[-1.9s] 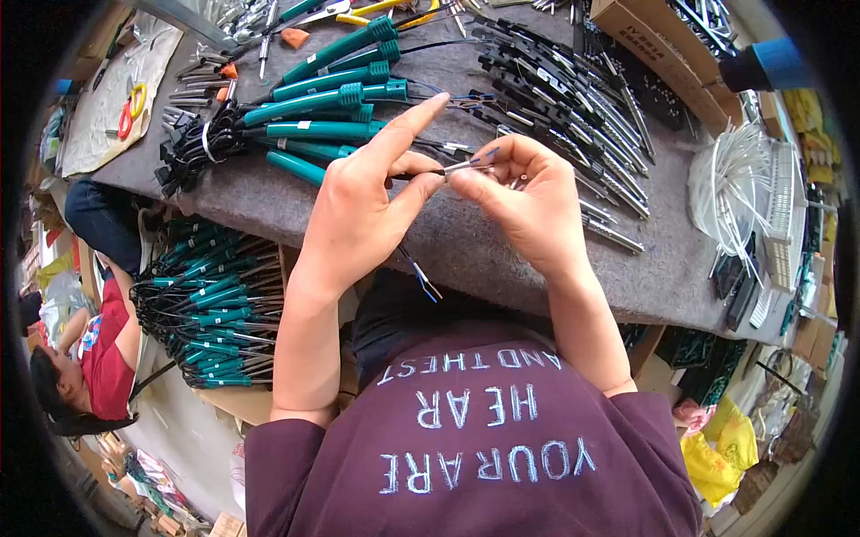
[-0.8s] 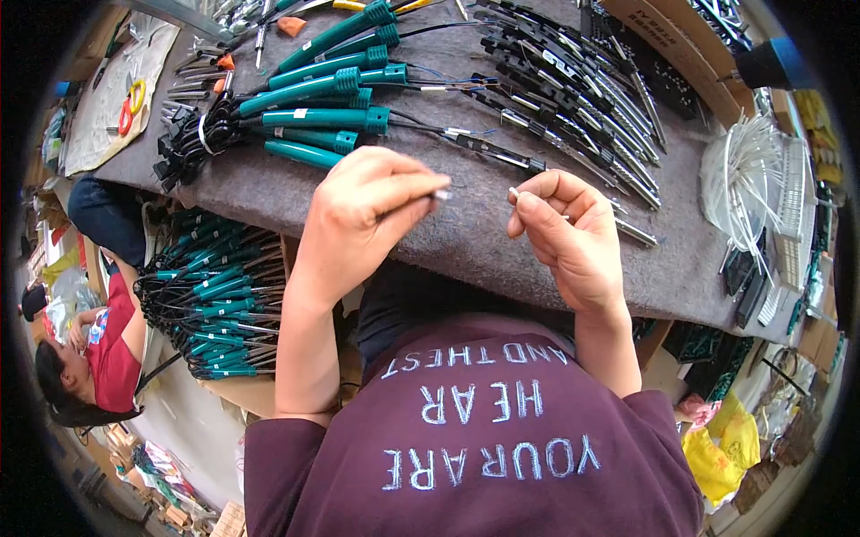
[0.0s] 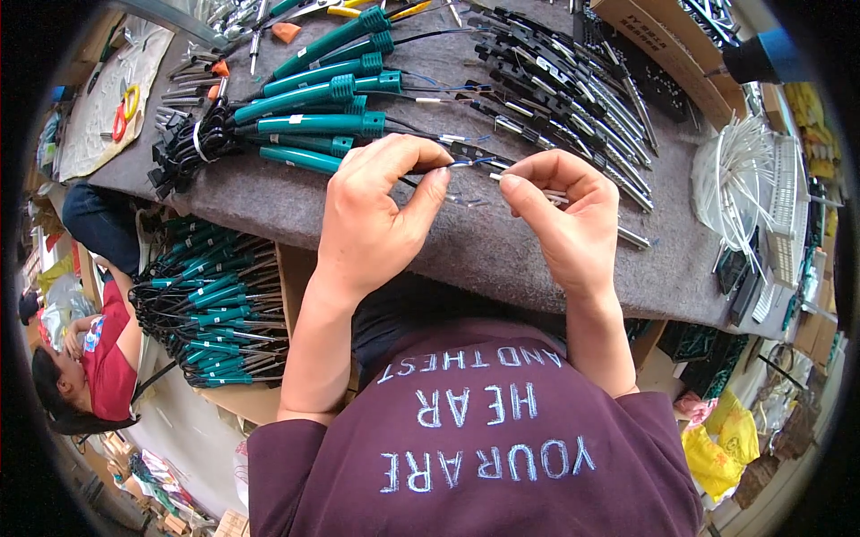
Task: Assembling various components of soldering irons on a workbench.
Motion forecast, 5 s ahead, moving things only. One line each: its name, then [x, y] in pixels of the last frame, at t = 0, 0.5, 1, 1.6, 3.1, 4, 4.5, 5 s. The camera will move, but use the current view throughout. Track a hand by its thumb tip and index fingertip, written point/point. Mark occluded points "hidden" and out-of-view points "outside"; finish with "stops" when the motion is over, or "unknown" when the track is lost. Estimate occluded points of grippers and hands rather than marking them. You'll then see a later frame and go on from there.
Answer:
teal soldering iron handle with cord: [302, 160] [304, 161] [305, 160] [292, 159] [352, 163] stops
teal soldering iron handle with cord: [324, 75] [324, 75] [324, 75] [324, 75] [293, 69] stops
small white insulating sleeve: [496, 177] [496, 176] [467, 189] [451, 181] [439, 238] stops
small white insulating sleeve: hidden hidden hidden hidden hidden [475, 68] [466, 77] [443, 90]
left hand: [445, 172]/[440, 165] [439, 185]/[436, 178] [443, 195]/[442, 182] [418, 189]/[431, 160] [425, 71]/[415, 68] [428, 75]/[423, 73] [432, 79]/[427, 75] [434, 88]/[433, 74]
right hand: [502, 182]/[504, 181] [505, 178]/[507, 178] [487, 195]/[490, 189] [469, 168]/[477, 140] [533, 33]/[495, 39] [480, 60]/[473, 64] [469, 71]/[467, 75] [454, 84]/[470, 99]

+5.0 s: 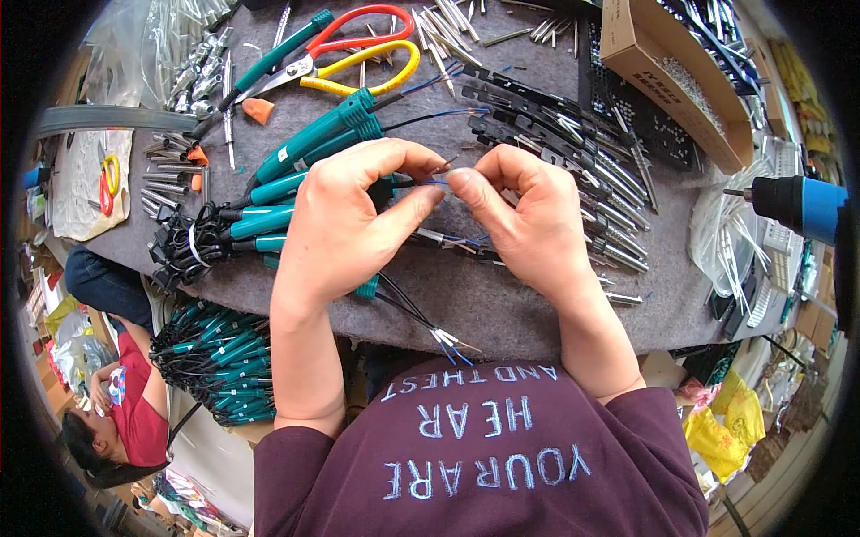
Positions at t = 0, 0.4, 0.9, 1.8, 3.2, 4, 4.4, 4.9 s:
small white insulating sleeve: hidden hidden hidden hidden [523, 178] [462, 186] [456, 199] [452, 206]
left hand: [432, 191]/[430, 171] [410, 195]/[420, 166] [402, 198]/[414, 157] [398, 196]/[411, 150] [430, 184]/[422, 181] [435, 198]/[429, 190] [433, 203]/[430, 198] [439, 208]/[438, 191]
right hand: [453, 180]/[469, 187] [450, 191]/[465, 179] [460, 185]/[465, 172] [459, 186]/[466, 172] [536, 136]/[489, 115] [473, 176]/[474, 187] [460, 200]/[467, 190] [471, 199]/[483, 201]

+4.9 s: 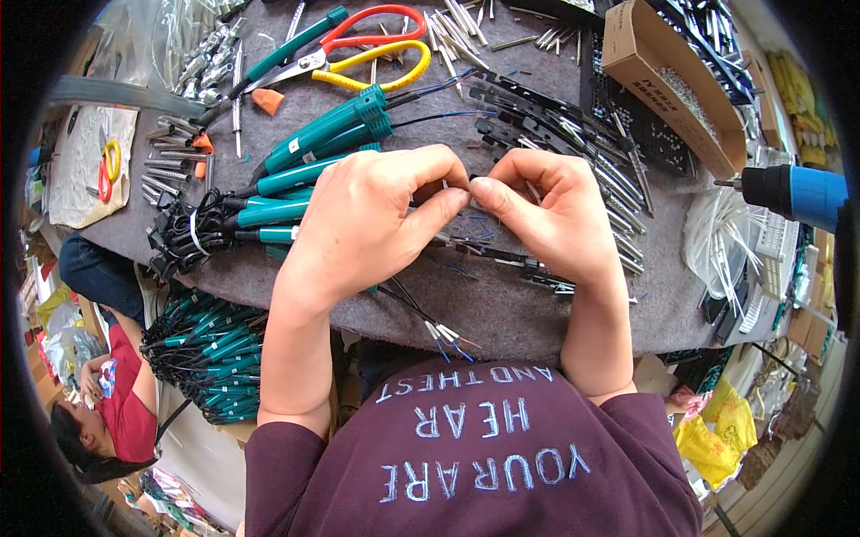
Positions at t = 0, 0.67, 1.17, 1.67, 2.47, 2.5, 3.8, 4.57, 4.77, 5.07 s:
teal soldering iron handle with cord: [278, 203] [277, 203] [274, 204] [305, 195] [355, 184] stops
small white insulating sleeve: [458, 198] [452, 207] [456, 205] [437, 226] stops
small white insulating sleeve: hidden hidden hidden hidden [576, 258] [572, 257] [482, 272] stops
left hand: [442, 203]/[442, 187] [413, 213]/[441, 171] [414, 211]/[442, 166] [413, 205]/[426, 173] [432, 277]/[430, 269] [428, 278]/[427, 269] [446, 275]/[441, 272] stops
right hand: [474, 195]/[485, 199] [478, 203]/[485, 192] [466, 218]/[468, 192] [591, 138]/[549, 118] [592, 240]/[566, 224] [598, 241]/[569, 221] [491, 271]/[475, 264] [491, 266]/[477, 256] [490, 266]/[475, 256] [483, 271]/[479, 249]

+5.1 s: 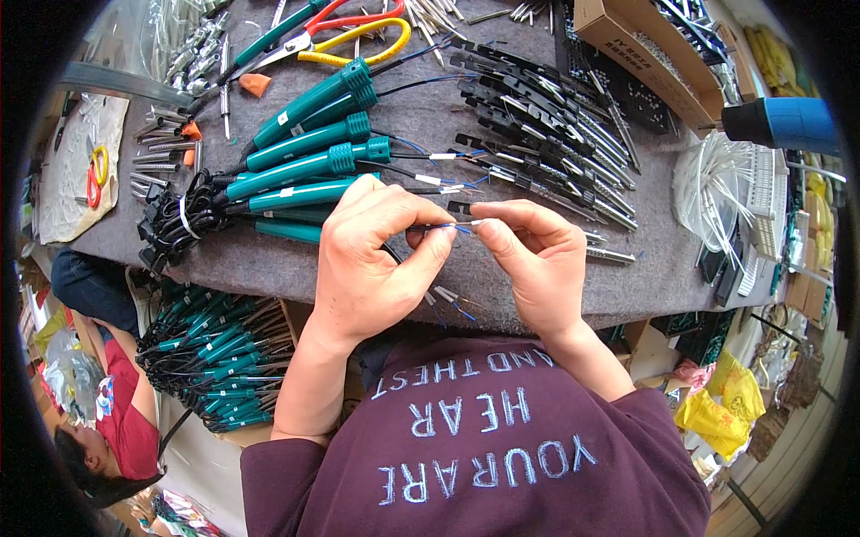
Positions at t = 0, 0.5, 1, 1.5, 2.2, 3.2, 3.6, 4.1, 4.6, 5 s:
small white insulating sleeve: hidden hidden hidden hidden [542, 193] [485, 229] [476, 236] [483, 229] [461, 232] [444, 235]
left hand: [440, 232]/[439, 228] [419, 236]/[431, 201] [404, 231]/[426, 187] [397, 222]/[416, 170] [432, 255]/[450, 214] [455, 239]/[451, 240] [451, 246]/[449, 240] [439, 246]/[449, 221] [411, 244]/[438, 202] [410, 244]/[436, 199]
right hand: [478, 228]/[472, 208] [466, 219]/[469, 212] [453, 229]/[456, 218] [444, 226]/[453, 216] [544, 192]/[525, 160] [490, 227]/[488, 208] [480, 237]/[480, 214] [474, 228]/[476, 226] [452, 242]/[462, 236] [456, 242]/[462, 233]

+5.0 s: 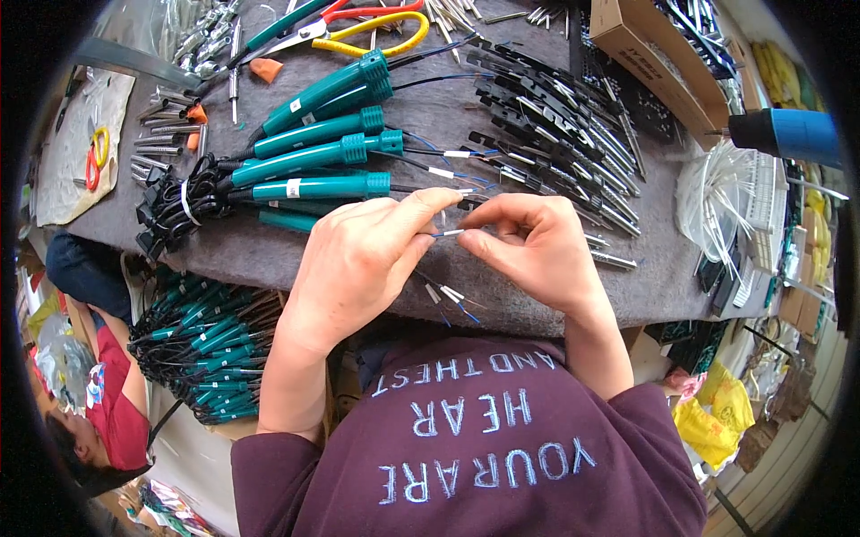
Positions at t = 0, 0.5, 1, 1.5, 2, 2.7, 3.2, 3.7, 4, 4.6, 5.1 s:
teal soldering iron handle with cord: [320, 132] [320, 132] [320, 132] [297, 137] [273, 143] [277, 119] [281, 116] [284, 112] [283, 112] [276, 119] [271, 125]
small white insulating sleeve: [453, 232] [438, 248] stops
small white insulating sleeve: hidden hidden [427, 213] [529, 58] [503, 91] [474, 103] [465, 111] [462, 123] [460, 123] [456, 126] [428, 131]
left hand: [418, 240]/[448, 196] [400, 247]/[419, 210] outside [425, 182]/[423, 155] [416, 146]/[419, 130] [423, 107]/[420, 95] [433, 120]/[427, 110] [429, 130]/[426, 119] [426, 131]/[425, 122] [403, 138]/[416, 107] [403, 140]/[419, 102]
right hand: [464, 241]/[470, 232] [458, 219]/[465, 207] [453, 212]/[462, 206] [529, 75]/[523, 64] [512, 98]/[504, 95] [486, 105]/[484, 108] [478, 115]/[476, 119] [479, 124]/[480, 130] [478, 128]/[478, 130] [466, 130]/[471, 129] [437, 139]/[447, 131]

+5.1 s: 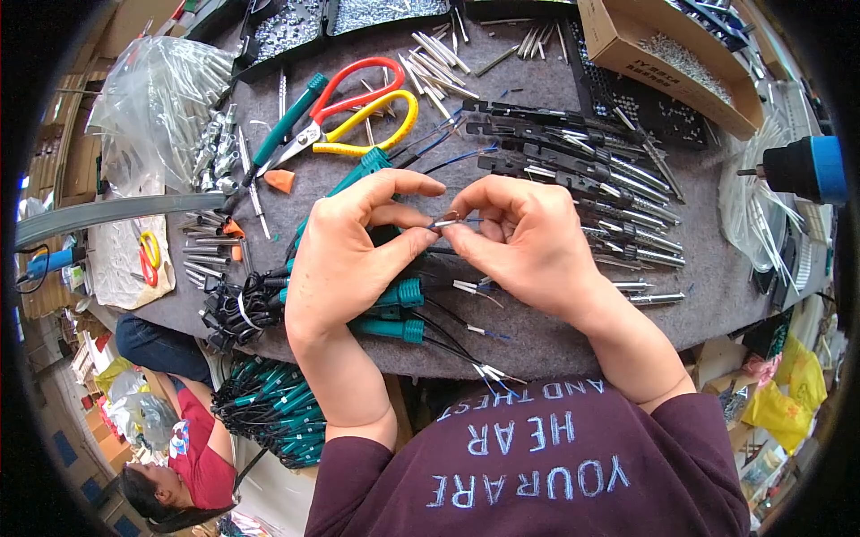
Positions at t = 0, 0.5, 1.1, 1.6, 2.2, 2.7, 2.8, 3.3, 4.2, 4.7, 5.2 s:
teal soldering iron handle with cord: [298, 250] [296, 263] [297, 266] [295, 266] [295, 268] [296, 268] [297, 266] [296, 265] [295, 269] hidden hidden
small white insulating sleeve: hidden hidden [529, 189] [498, 195] [463, 202] [459, 203] [460, 201] hidden hidden hidden hidden
left hand: [423, 236]/[429, 193] [425, 247]/[431, 192] [439, 230]/[449, 208] [435, 228]/[441, 217] [434, 200]/[431, 203] [435, 204]/[430, 205] [436, 206]/[432, 206] [432, 221]/[440, 197] [426, 230]/[439, 189] [434, 159]/[406, 121] [430, 159]/[424, 148]
right hand: [454, 231]/[464, 217] [448, 243]/[457, 223] [542, 207]/[480, 143] [529, 152]/[492, 149] [477, 205]/[471, 188] [472, 206]/[471, 196] [474, 205]/[474, 196] [472, 213]/[481, 205] [451, 241]/[454, 227] [515, 154]/[513, 123] outside

